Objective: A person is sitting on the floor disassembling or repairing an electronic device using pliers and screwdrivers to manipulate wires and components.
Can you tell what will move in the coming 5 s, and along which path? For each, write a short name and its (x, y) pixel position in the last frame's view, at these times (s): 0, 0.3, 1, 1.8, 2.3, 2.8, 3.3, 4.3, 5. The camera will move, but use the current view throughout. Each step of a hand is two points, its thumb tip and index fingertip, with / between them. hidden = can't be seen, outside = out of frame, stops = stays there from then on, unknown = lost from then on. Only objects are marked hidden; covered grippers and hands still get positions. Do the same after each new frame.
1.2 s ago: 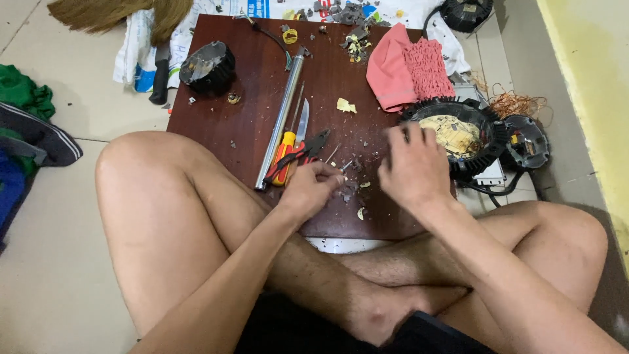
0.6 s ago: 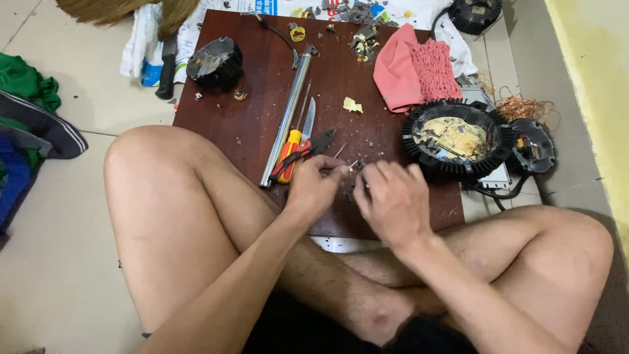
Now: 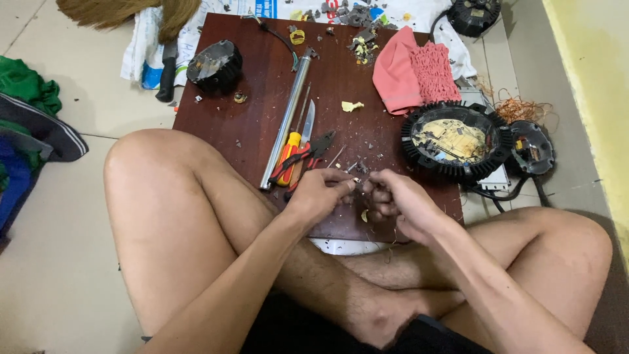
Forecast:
small wire-wound coil component: (356, 181) (352, 180) (356, 189) (352, 196) (368, 207) (352, 186) (360, 189) (352, 187) (358, 184)
thin copper wire strand: hidden hidden hidden (368, 181) (380, 193) hidden hidden hidden hidden
left hand: (351, 187)/(352, 180) (349, 182)/(351, 181) (354, 186)/(353, 193) (347, 194)/(347, 195) (365, 206)/(362, 204) (346, 188)/(349, 180) (356, 196)/(354, 184) (348, 186)/(346, 182) (355, 188)/(354, 182)
right hand: (370, 174)/(366, 187) (366, 192)/(359, 203) (373, 205)/(368, 195) (378, 170)/(371, 175) (395, 177)/(388, 187) (380, 152)/(379, 146) (376, 177)/(377, 195) (357, 207)/(366, 209) (364, 198)/(368, 201)

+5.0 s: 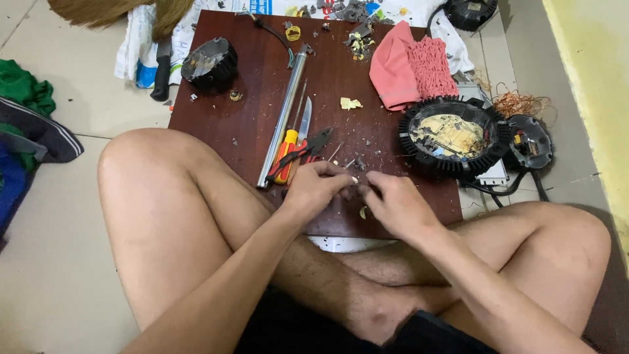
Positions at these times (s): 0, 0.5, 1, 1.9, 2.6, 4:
small wire-wound coil component: (355, 180) (347, 187) (351, 178) (358, 197) (362, 205) (336, 181)
left hand: (352, 184)/(350, 177) (343, 184)/(339, 183) (351, 180)/(349, 177) (354, 201)/(347, 201) (356, 208)/(353, 208) (332, 174)/(332, 175)
right hand: (361, 194)/(365, 197) (364, 202)/(359, 205) (364, 186)/(359, 190) (366, 173)/(365, 184) (376, 192)/(368, 197) (367, 200)/(358, 203)

